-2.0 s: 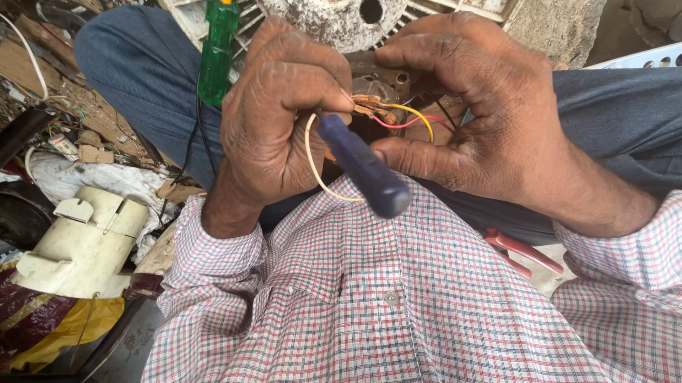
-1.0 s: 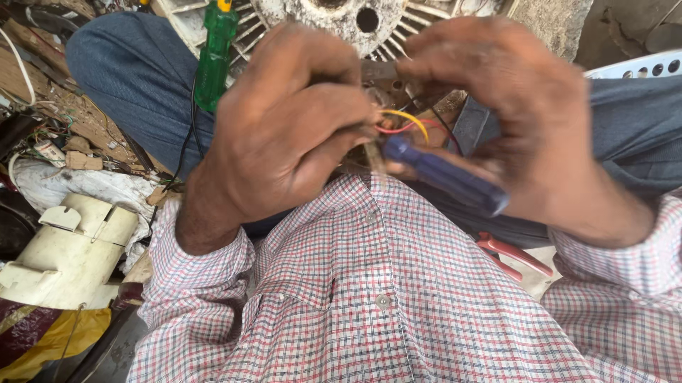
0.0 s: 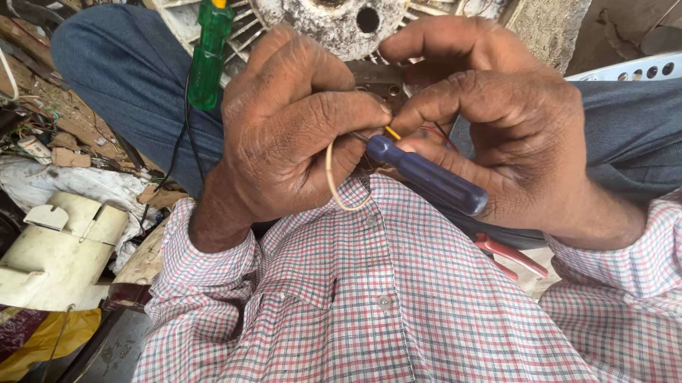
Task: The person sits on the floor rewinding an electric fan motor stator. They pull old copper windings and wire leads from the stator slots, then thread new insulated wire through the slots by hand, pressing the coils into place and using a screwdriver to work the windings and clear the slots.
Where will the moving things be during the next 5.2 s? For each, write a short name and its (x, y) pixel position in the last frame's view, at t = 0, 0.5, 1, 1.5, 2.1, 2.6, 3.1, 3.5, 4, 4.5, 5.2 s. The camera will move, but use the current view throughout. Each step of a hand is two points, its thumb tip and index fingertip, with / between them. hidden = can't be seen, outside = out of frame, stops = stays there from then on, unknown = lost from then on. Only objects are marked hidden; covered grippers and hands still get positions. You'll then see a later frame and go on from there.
blue-handled screwdriver: (405, 164) (405, 178) (384, 196) (407, 192) (370, 238) (352, 262) (367, 271) (373, 270) (247, 45) (296, 54) (296, 54)
fan motor stator with copper windings: (380, 96) (391, 97) (415, 134) (413, 128) (388, 123) (376, 130) (371, 130) (374, 131) (370, 129) (368, 131) (382, 123)
yellow lead wire: (392, 133) (421, 148) (430, 175) (464, 203) (416, 240) (395, 262) (386, 257) (391, 246) (384, 224) (384, 224) (410, 201)
black lead wire with copper-coloured sleeve: (442, 132) (442, 132) (442, 132) (442, 132) (406, 170) (399, 186) (399, 197) (403, 196) (415, 192) (427, 178) (440, 177)
left hand: (383, 130)/(379, 106) (395, 133)/(395, 108) (397, 153)/(390, 130) (394, 169)/(390, 137) (366, 197)/(368, 161) (352, 215)/(360, 189) (366, 223)/(363, 219) (364, 220)/(365, 215) (235, 103)/(220, 65) (308, 154)/(286, 140) (404, 186)/(398, 169)
right hand: (402, 155)/(398, 124) (401, 157)/(416, 100) (398, 163)/(404, 110) (412, 173)/(421, 126) (424, 191)/(429, 145) (419, 216)/(427, 163) (420, 220)/(424, 176) (422, 215)/(423, 174) (425, 212)/(426, 173) (422, 199)/(423, 159) (422, 191)/(427, 154)

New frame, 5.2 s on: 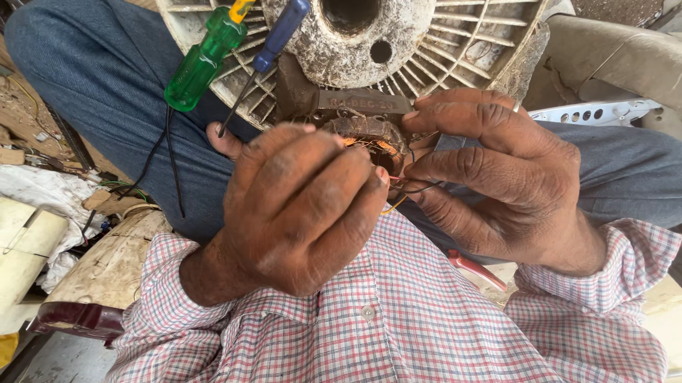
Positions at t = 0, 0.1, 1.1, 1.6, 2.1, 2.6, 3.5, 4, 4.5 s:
fan motor stator with copper windings: (368, 130) (368, 130) (363, 145) (367, 145) (374, 151) (375, 153) (362, 181) (369, 181) (373, 180)
yellow lead wire: (390, 209) (386, 217) (307, 257) (276, 260) (287, 267) (304, 266) (341, 254) (402, 219) (416, 217)
left hand: (388, 193)/(384, 175) (384, 198)/(382, 179) (335, 181)/(319, 152) (323, 175)/(313, 144) (332, 188)/(319, 160) (346, 197)/(331, 167) (344, 170)/(273, 114) (348, 168)/(266, 116) (350, 165)/(294, 144)
right hand: (402, 200)/(409, 163) (400, 218)/(409, 169) (385, 202)/(403, 170) (403, 207)/(420, 163) (419, 195)/(437, 166) (401, 193)/(414, 156) (344, 182)/(341, 157) (356, 168)/(354, 147) (350, 170)/(347, 147)

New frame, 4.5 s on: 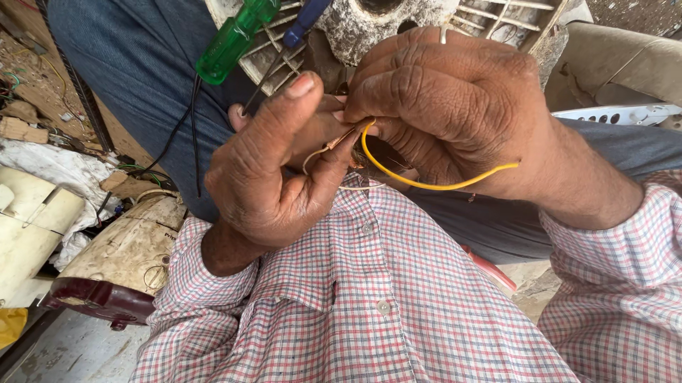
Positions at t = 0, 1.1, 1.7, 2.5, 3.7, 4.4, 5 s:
fan motor stator with copper windings: (378, 157) (388, 140) (380, 117) stops
yellow lead wire: (421, 185) (491, 100) (495, 7) outside outside outside outside
left hand: (355, 133)/(296, 95) (348, 142)/(299, 94) (310, 110)/(298, 73) (318, 105)/(315, 63) (331, 21)/outside outside (262, 40)/(248, 14)
right hand: (354, 132)/(352, 103) (384, 92)/(384, 87) (412, 50)/(402, 51) outside outside outside outside

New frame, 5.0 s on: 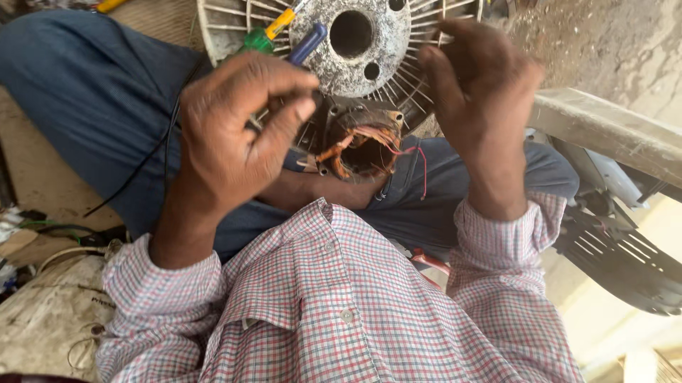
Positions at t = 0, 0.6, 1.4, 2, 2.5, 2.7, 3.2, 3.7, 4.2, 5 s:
fan motor stator with copper windings: (362, 140) (364, 137) (358, 129) (346, 124) (354, 126) (354, 126) (354, 126) (346, 117) (350, 118) (357, 108)
yellow lead wire: (460, 19) (440, 1) stops
black lead wire with copper-coloured sleeve: hidden hidden (395, 143) (389, 132) (393, 122) (407, 101) (407, 66) stops
left hand: (306, 98)/(301, 82) (343, 165)/(342, 143) (378, 155)/(379, 143) (372, 152)/(373, 144) (319, 142)/(311, 114) (270, 119)/(257, 90) (308, 148)/(303, 130) (330, 165)/(313, 129) (324, 142)/(315, 113) (343, 141)/(344, 73)
right hand: (431, 53)/(444, 31) (384, 155)/(405, 121) (385, 149)/(398, 132) (388, 132)/(406, 126) (396, 126)/(410, 119) (413, 104)/(423, 106) (414, 78)/(422, 80) (370, 147)/(387, 113) (370, 165)/(389, 129) (368, 161)/(390, 132)

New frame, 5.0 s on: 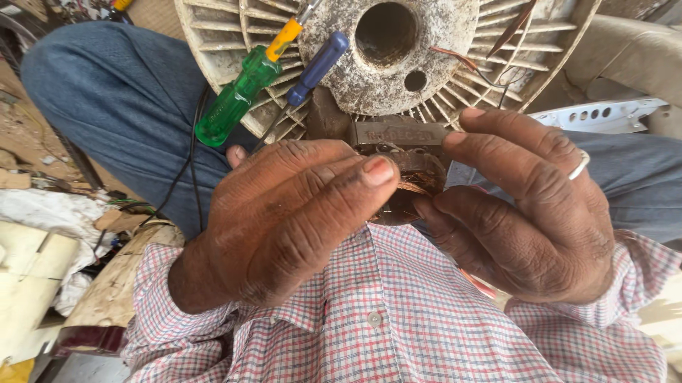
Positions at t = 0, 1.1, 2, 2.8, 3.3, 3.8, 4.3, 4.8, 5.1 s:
fan motor stator with copper windings: (405, 168) (409, 167) (418, 177) (404, 183) (407, 175) (414, 180) (374, 170) (358, 161) (360, 157)
left hand: (383, 217)/(376, 173) (386, 217)/(402, 183) (420, 234)/(462, 225) (359, 180)/(377, 163) (378, 216)/(384, 197) (361, 187)/(371, 158) (250, 161)/(165, 90) (126, 105)/(81, 69) (119, 94)/(104, 69)
right hand: (420, 209)/(451, 182) (424, 209)/(459, 187) (425, 219)/(452, 187) (432, 213)/(457, 187) (423, 214)/(456, 187) (481, 210)/(506, 178) (445, 160)/(452, 143) (404, 165)/(415, 138) (412, 184)/(422, 140)

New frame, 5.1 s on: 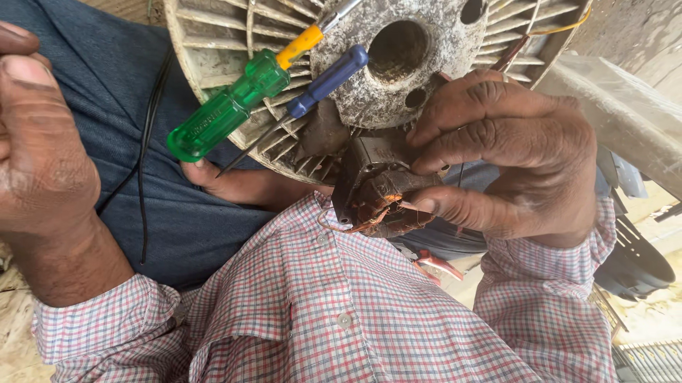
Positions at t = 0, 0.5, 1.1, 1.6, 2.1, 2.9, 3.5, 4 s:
fan motor stator with copper windings: (382, 183) (384, 182) (379, 183) (380, 183) (390, 189) (417, 193) (418, 198) (410, 195)
left hand: (40, 89)/(21, 58) (24, 88)/(41, 70) (33, 93)/(67, 94) (31, 94)/(61, 78) (45, 123)/(47, 98) (371, 225)/(397, 198) (354, 201)/(386, 188) (390, 228)/(422, 220)
right hand: (418, 203)/(426, 165) (437, 177)/(427, 163) (416, 190)/(428, 162) (429, 184)/(428, 154) (448, 206)/(456, 177) (437, 226)/(463, 193) (445, 224)/(464, 185) (430, 225)/(438, 194)

